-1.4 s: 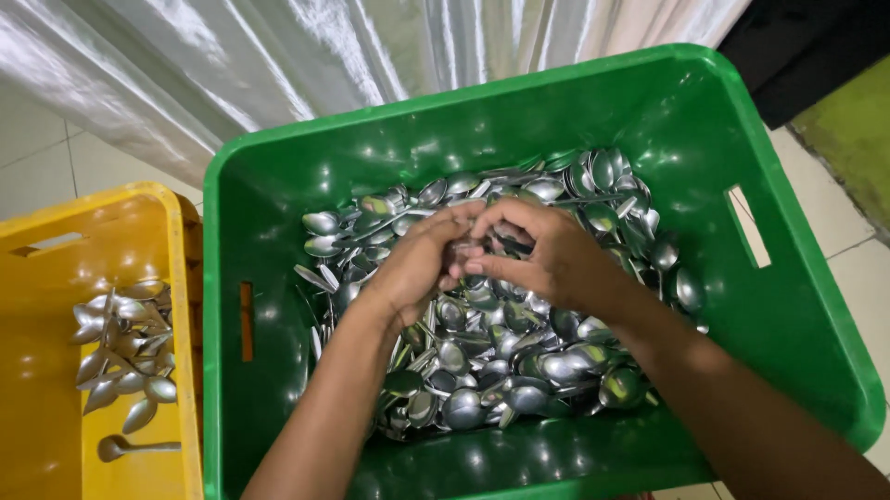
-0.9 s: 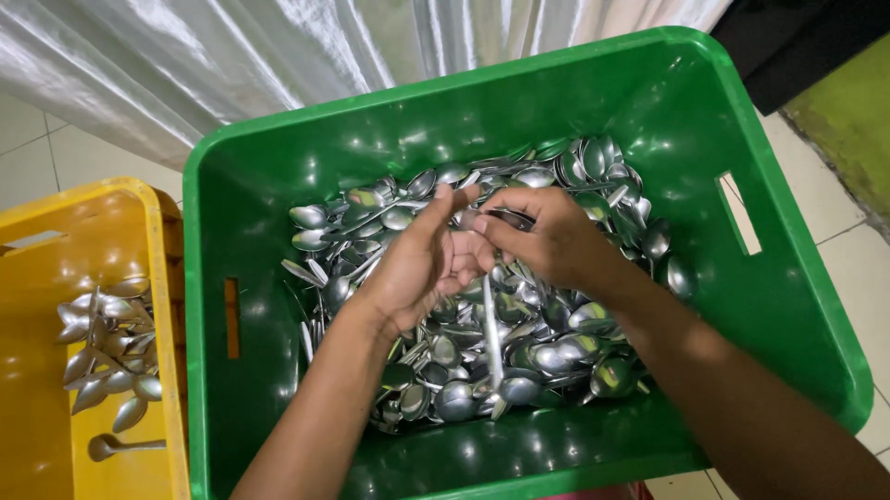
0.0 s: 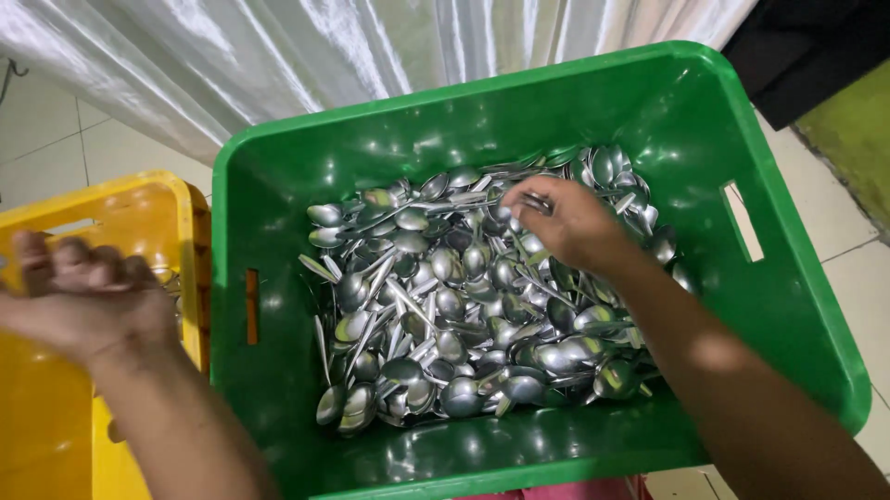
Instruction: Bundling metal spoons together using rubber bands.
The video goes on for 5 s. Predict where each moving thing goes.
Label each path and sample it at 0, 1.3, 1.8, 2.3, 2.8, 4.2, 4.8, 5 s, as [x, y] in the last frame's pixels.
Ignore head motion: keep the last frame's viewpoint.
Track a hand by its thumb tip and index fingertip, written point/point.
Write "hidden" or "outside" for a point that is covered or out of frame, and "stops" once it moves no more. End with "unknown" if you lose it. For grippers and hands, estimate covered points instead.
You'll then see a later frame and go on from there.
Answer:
bunch of metal spoons: [535, 208] [531, 219] [554, 206] [590, 193] [602, 216] [531, 222] [565, 244] [568, 247]
left hand: outside/[35, 241] [484, 241]/[490, 267] [528, 260]/[530, 288] [556, 305]/[530, 312] [460, 224]/[457, 224] [492, 228]/[486, 219] [415, 281]/[423, 276] [405, 281]/[406, 281]
right hand: [515, 216]/[507, 207] [531, 200]/[527, 189] [550, 146]/[552, 149] [596, 130]/[590, 116] [561, 167]/[553, 158] [493, 236]/[508, 217] [558, 172]/[546, 159] [553, 191]/[550, 182]

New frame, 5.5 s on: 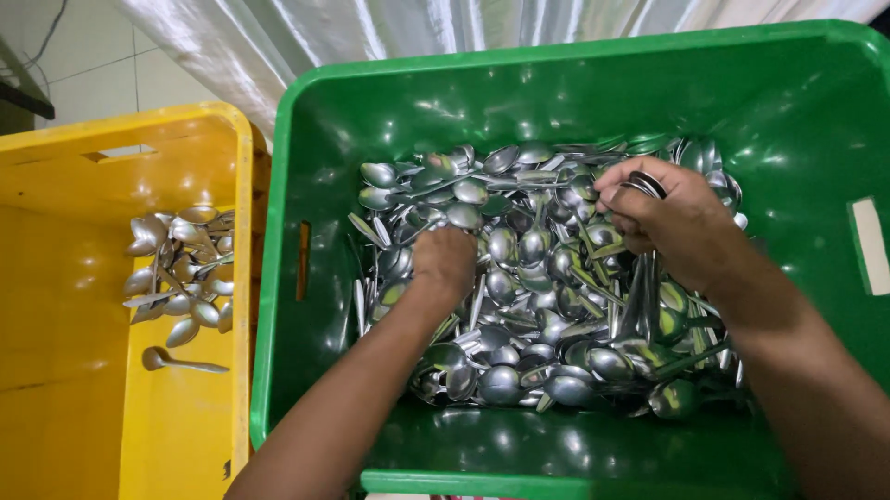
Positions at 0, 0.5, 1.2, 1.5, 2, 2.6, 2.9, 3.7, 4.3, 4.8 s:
bunch of metal spoons: [644, 250] [635, 252] [650, 196] [674, 207] [657, 233] [620, 231] [683, 199] [649, 239] [613, 246] [618, 243]
metal spoon: hidden [524, 182] [642, 177] [705, 208] hidden hidden hidden hidden hidden hidden
metal spoon: hidden hidden hidden hidden hidden hidden hidden [523, 214] [631, 254] hidden
left hand: [457, 257]/[457, 259] [484, 164]/[476, 165] [516, 232]/[516, 237] [484, 275]/[499, 261] [523, 192]/[510, 195] [589, 251]/[595, 200] [496, 242]/[512, 216] [482, 147]/[488, 150] [524, 205]/[531, 178] [499, 274]/[503, 246]
right hand: [608, 194]/[598, 195] [588, 195]/[592, 178] [695, 127]/[705, 119] [723, 137]/[720, 111] [646, 157]/[649, 136] [602, 182]/[593, 148] [763, 114]/[735, 96] [641, 145]/[635, 140] [595, 171]/[592, 176] [619, 165]/[619, 140]

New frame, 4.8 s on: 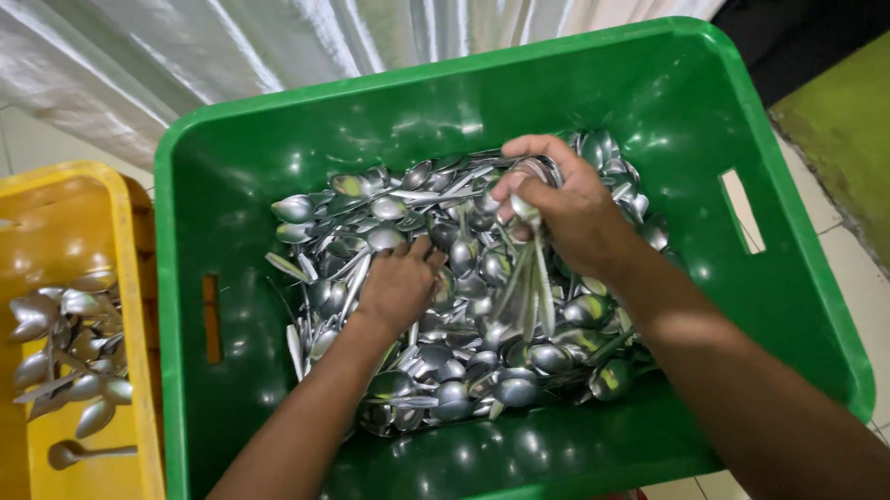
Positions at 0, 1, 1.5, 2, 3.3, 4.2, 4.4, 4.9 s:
bunch of metal spoons: [528, 250] [531, 265] [545, 241] [554, 242] [532, 251] [548, 250] [544, 253] [539, 254]
left hand: [433, 290]/[433, 261] [458, 215]/[450, 234] [422, 251]/[414, 256] [397, 258]/[390, 247] [419, 277]/[431, 251] [430, 230]/[432, 226] [431, 275]/[439, 241] [432, 277]/[436, 263]
right hand: [516, 175]/[515, 150] [474, 221]/[474, 180] [531, 167]/[515, 168] [540, 196]/[525, 171] [513, 183]/[519, 184] [506, 205]/[507, 183] [495, 213]/[496, 191] [495, 228]/[488, 205]

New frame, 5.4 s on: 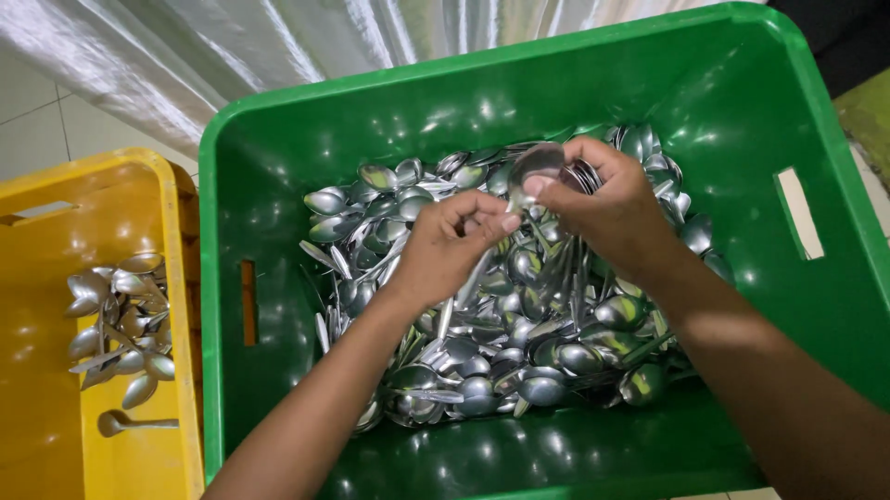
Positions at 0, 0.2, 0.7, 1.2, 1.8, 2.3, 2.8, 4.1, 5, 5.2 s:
bunch of metal spoons: [570, 243] [563, 238] [592, 237] [586, 239] [535, 232] [572, 203] [564, 211] [553, 277] [554, 286] [552, 272]
metal spoon: [509, 211] [540, 207] hidden hidden hidden hidden hidden hidden hidden hidden
metal spoon: hidden hidden hidden hidden hidden hidden hidden [474, 300] [570, 279] hidden
left hand: [513, 224]/[513, 217] [494, 210]/[507, 217] [479, 300]/[494, 274] [455, 206]/[467, 199] [500, 222]/[486, 168] [534, 321]/[506, 337] [490, 274]/[469, 282] [439, 233]/[418, 249] [489, 260]/[475, 236] [433, 350]/[404, 331]
right hand: [533, 184]/[545, 173] [557, 175]/[550, 178] [609, 173]/[589, 127] [595, 172]/[575, 126] [500, 257]/[506, 220] [557, 195]/[525, 182] [539, 204]/[528, 204] [542, 219]/[524, 188] [537, 211]/[522, 178] [541, 206]/[525, 165]

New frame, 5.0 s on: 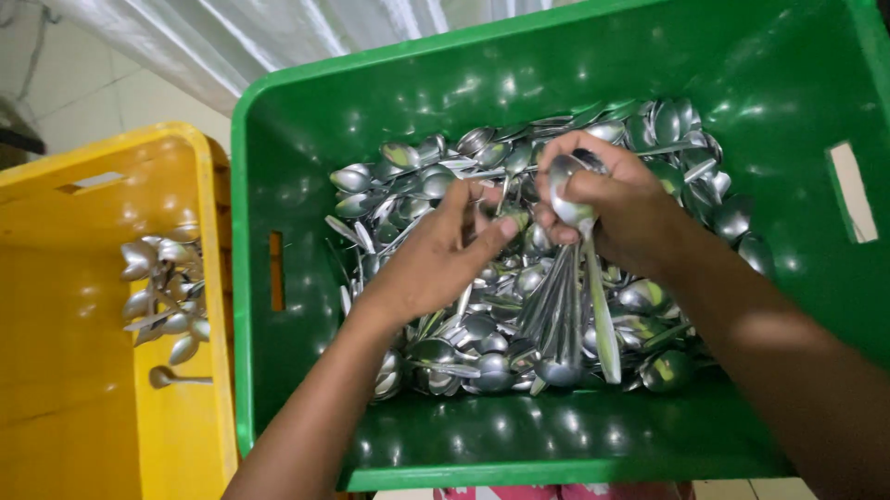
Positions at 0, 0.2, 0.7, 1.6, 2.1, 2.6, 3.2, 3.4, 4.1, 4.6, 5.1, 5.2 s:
bunch of metal spoons: [573, 264] [572, 250] [565, 257] [561, 284] [577, 263] [608, 247] [624, 231] [605, 245] [694, 187] [541, 285] [556, 223] [583, 208]
metal spoon: hidden hidden hidden [471, 215] [491, 212] [505, 203] [461, 200] [509, 235] hidden hidden hidden hidden
metal spoon: hidden hidden hidden hidden [485, 275] [480, 292] [479, 310] [494, 332] [476, 281] [402, 237] [488, 248] [472, 236]
metal spoon: hidden hidden hidden hidden hidden hidden hidden hidden [468, 297] [373, 213] [475, 216] [444, 225]
left hand: [506, 237]/[493, 214] [451, 330]/[423, 311] [423, 321]/[412, 325] [424, 238]/[414, 248] [436, 271]/[436, 267] [438, 278]/[425, 263] [420, 285]/[423, 291] [456, 300]/[454, 308] [406, 271]/[406, 261] [366, 275]/[358, 276] [427, 266]/[418, 246] [377, 262]/[375, 242]
right hand: [556, 188]/[541, 154] [561, 183]/[545, 140] [551, 187]/[531, 144] [533, 161]/[505, 151] [547, 175]/[539, 167] [565, 167]/[564, 163] [635, 131]/[629, 107] [603, 158]/[611, 140] [800, 52]/[803, 26] [535, 183]/[525, 188] [596, 152]/[590, 124] [618, 148]/[619, 103]

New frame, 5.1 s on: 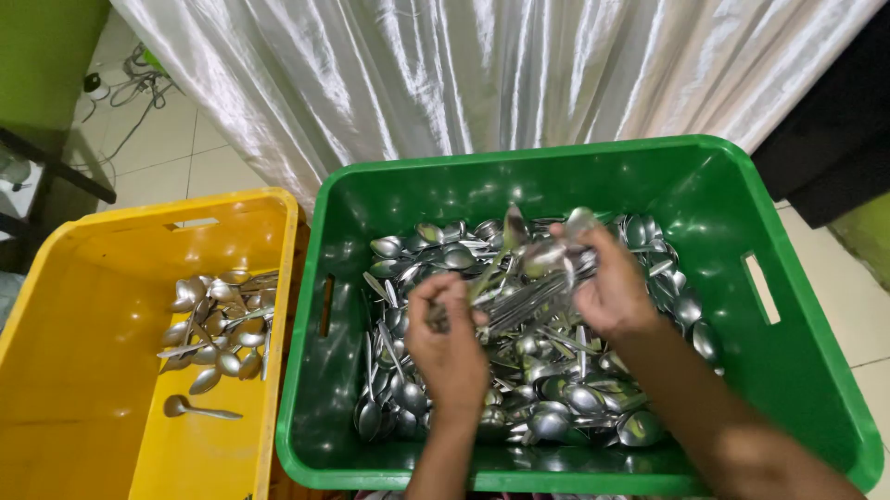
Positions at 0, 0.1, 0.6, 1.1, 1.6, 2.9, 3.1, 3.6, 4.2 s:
bunch of metal spoons: [549, 281] [569, 271] [542, 309] [574, 267] [597, 275] [591, 299] [575, 305] [560, 302] [591, 281]
metal spoon: [494, 260] [471, 266] [482, 266] [513, 262] [205, 320] hidden hidden hidden hidden
left hand: [458, 289]/[452, 278] [422, 285]/[421, 274] [425, 290]/[443, 271] [481, 302]/[475, 274] [241, 383]/[203, 343] [453, 348]/[440, 345] [451, 310]/[437, 310] [541, 275]/[526, 264] [484, 334]/[468, 323]
right hand: [577, 232]/[574, 215] [592, 230]/[593, 203] [544, 242]/[553, 229] [622, 214]/[625, 193] [636, 208]/[634, 184] [593, 219]/[592, 214] [569, 230]/[569, 220] [542, 241]/[547, 234] [603, 217]/[594, 206]

